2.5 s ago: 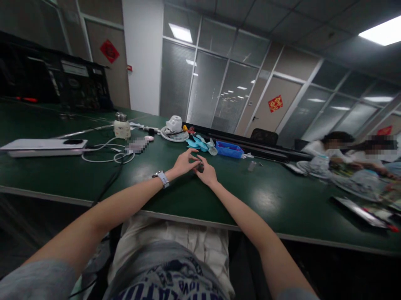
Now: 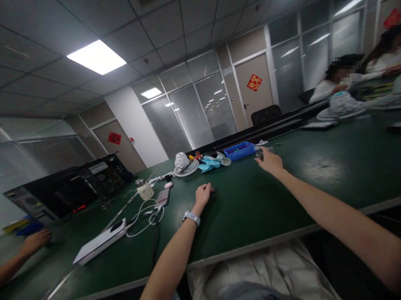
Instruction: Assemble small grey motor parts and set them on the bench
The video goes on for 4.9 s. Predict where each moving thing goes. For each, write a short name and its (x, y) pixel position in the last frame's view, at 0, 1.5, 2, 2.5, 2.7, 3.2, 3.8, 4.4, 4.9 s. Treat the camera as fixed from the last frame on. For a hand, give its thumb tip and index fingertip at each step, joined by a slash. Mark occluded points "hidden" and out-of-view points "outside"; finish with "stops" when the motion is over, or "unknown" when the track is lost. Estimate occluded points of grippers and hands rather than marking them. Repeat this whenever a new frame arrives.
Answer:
small grey cylindrical motor: (259, 155) (276, 161) (276, 161) (269, 157) (234, 169) (220, 185) (222, 183) (275, 157) (277, 161)
left hand: (209, 183)/(211, 191) (199, 181)/(203, 185) (200, 180)/(204, 186) (203, 180)/(206, 186) (209, 179)/(210, 182) (219, 179)/(214, 175) (216, 186)/(211, 184) (202, 185)/(204, 182) (202, 185)/(206, 183)
right hand: (255, 158)/(260, 148) (272, 148)/(275, 148) (274, 152)/(276, 152) (262, 161)/(266, 151) (231, 174)/(232, 160) (217, 191)/(214, 174) (219, 186)/(218, 170) (274, 160)/(282, 149) (215, 193)/(209, 191)

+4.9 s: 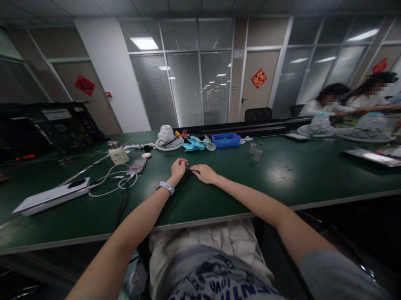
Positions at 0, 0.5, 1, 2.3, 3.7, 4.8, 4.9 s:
small grey cylindrical motor: (258, 156) hidden hidden (203, 166) (251, 151) (252, 155) (252, 155)
tiny dark motor part: (190, 170) (237, 142) (253, 144) hidden hidden (204, 160) (222, 147)
left hand: (183, 162)/(187, 162) (184, 162)/(188, 162) (184, 163)/(189, 162) (200, 163)/(201, 160) (195, 164)/(193, 164) (188, 159)/(187, 162) (189, 159)/(188, 162)
right hand: (194, 172)/(189, 170) (239, 145)/(235, 143) (257, 146)/(253, 144) (199, 172)/(199, 157) (247, 153)/(255, 144) (209, 161)/(204, 159) (226, 150)/(221, 148)

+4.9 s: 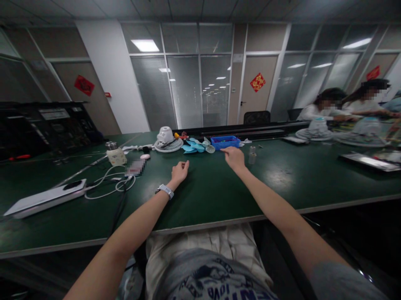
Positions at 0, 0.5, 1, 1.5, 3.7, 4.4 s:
tiny dark motor part: (221, 150) (251, 148) hidden hidden hidden hidden
left hand: (188, 161)/(187, 165) (188, 162)/(187, 166) (188, 162)/(187, 166) (189, 163)/(188, 166) (196, 171)/(195, 169) (185, 166)/(186, 163)
right hand: (226, 153)/(220, 150) (254, 151)/(251, 149) (253, 151)/(250, 149) (248, 155)/(253, 148) (246, 159)/(253, 152) (196, 176)/(191, 175)

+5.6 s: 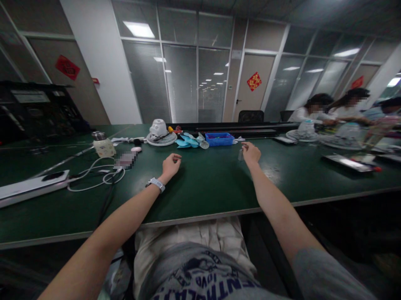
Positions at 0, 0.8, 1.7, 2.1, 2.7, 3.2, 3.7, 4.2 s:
small grey cylindrical motor: (241, 156) (243, 151) (193, 163) (192, 164) (192, 164) (219, 149) (240, 153) (239, 155)
tiny dark motor part: (243, 145) hidden hidden hidden hidden (185, 166) (185, 166) hidden
left hand: (179, 160)/(180, 158) (179, 162)/(181, 158) (193, 159)/(191, 156) (185, 156)/(182, 153) (187, 164)/(184, 160) (175, 154)/(172, 160) (175, 155)/(169, 159) (174, 155)/(168, 159)
right hand: (244, 147)/(242, 144) (238, 154)/(242, 147) (189, 168)/(188, 155) (188, 168)/(192, 163) (189, 167)/(195, 165) (215, 150)/(220, 149) (236, 154)/(244, 154) (183, 172)/(180, 165)

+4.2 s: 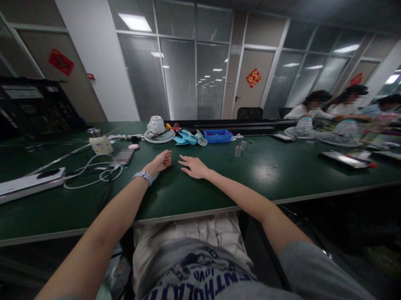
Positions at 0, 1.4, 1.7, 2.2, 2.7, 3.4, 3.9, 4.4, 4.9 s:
small grey cylindrical motor: (237, 152) (237, 152) (237, 152) (237, 152) (237, 152) (238, 150) (190, 162) (190, 162) (226, 150)
left hand: (172, 152)/(166, 156) (173, 153)/(164, 156) (173, 153)/(165, 156) (175, 154)/(167, 157) (175, 154)/(168, 157) (175, 153)/(169, 157) (192, 155)/(188, 150) (186, 150)/(179, 146) (185, 162)/(181, 156)
right hand: (181, 169)/(178, 162) (239, 144)/(235, 142) (238, 144)/(234, 143) (238, 144)/(236, 142) (239, 144)/(238, 142) (232, 152)/(238, 147) (185, 167)/(186, 156) (186, 167)/(189, 150) (223, 151)/(231, 141)

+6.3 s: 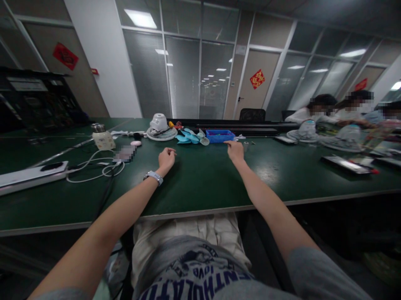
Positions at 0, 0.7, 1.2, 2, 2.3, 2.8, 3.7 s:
right hand: (229, 145)/(223, 142) (235, 147)/(230, 142) (234, 145)/(231, 140) (232, 144)/(231, 140) (233, 145)/(230, 142) stops

